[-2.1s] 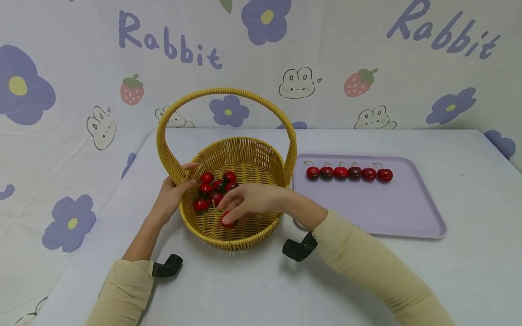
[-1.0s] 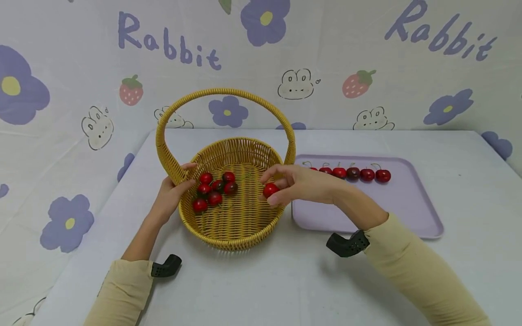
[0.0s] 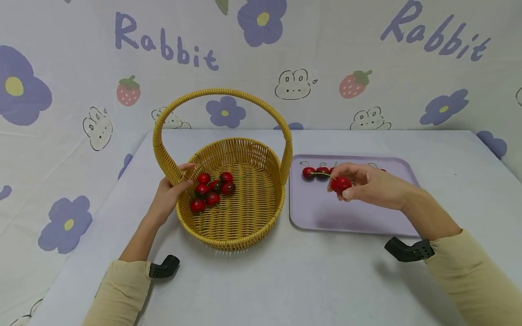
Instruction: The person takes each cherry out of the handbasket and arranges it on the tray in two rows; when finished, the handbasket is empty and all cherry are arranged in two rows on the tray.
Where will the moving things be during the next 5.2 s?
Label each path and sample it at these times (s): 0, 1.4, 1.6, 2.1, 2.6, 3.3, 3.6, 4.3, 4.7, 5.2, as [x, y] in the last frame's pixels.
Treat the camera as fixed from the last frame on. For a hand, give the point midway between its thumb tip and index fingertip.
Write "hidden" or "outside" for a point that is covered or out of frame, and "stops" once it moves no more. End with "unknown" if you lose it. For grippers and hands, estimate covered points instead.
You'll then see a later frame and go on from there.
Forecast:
red cherry: [341, 185] [387, 171] [391, 171] [397, 174] stops
right hand: [334, 186] [381, 168] [386, 168] [389, 170] [387, 172] [386, 174] [386, 173] [401, 165] [388, 160] [341, 169]

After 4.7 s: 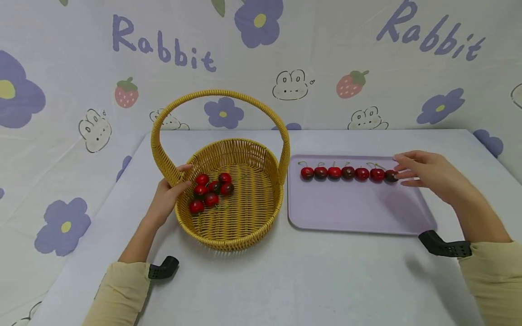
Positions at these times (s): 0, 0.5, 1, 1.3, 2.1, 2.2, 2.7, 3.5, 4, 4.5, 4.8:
right hand: [385, 159] [339, 169] [301, 174] [274, 172] [244, 162] [241, 160] [238, 154] [232, 152] [235, 154] [238, 163] [237, 167]

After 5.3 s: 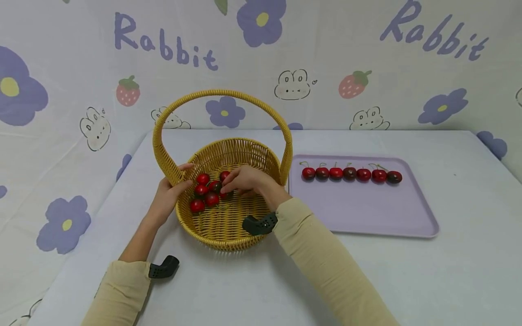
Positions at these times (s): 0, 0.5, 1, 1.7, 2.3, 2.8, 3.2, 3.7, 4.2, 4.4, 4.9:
red cherry: [227, 191] [226, 192] [228, 180] [232, 177] [243, 178] [263, 189] [288, 196] [318, 200] [315, 198] [312, 200] [306, 200]
right hand: [231, 186] [231, 190] [232, 181] [235, 177] [244, 178] [260, 182] [285, 192] [313, 197] [310, 192] [308, 194] [305, 196]

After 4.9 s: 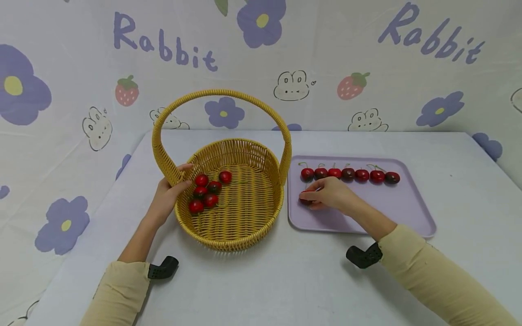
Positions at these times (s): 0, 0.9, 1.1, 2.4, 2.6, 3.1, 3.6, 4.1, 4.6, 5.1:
right hand: [304, 194] [308, 189] [311, 187] [275, 170] [262, 172] [242, 163] [232, 158] [223, 161] [216, 177] [214, 190]

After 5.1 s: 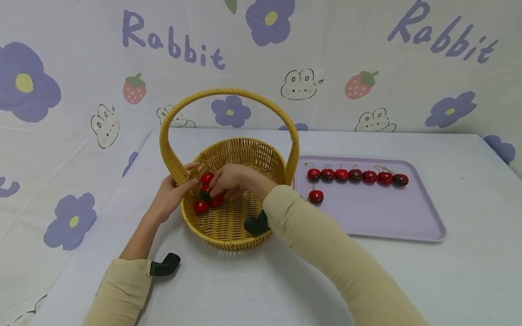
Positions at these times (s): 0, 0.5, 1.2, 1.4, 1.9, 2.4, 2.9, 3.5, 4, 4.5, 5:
red cherry: [217, 199] [216, 201] [215, 203] [215, 204] [213, 191] [220, 179] [238, 175] [285, 180] [324, 183] [336, 194] [332, 196]
right hand: [220, 189] [218, 194] [220, 199] [220, 200] [216, 189] [224, 179] [239, 175] [285, 178] [323, 181] [333, 190] [330, 192]

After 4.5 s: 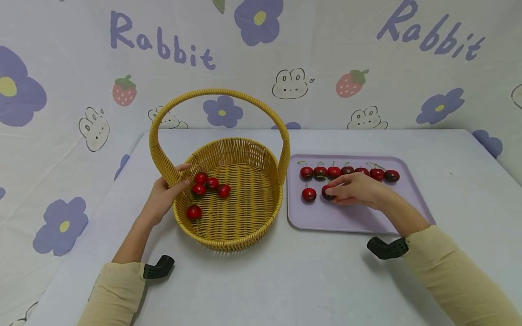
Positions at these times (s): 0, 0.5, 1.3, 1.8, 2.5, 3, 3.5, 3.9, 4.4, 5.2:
right hand: [326, 188] [323, 190] [329, 183] [304, 194] [231, 166] [219, 154] [224, 145] [223, 154] [217, 168] [217, 181]

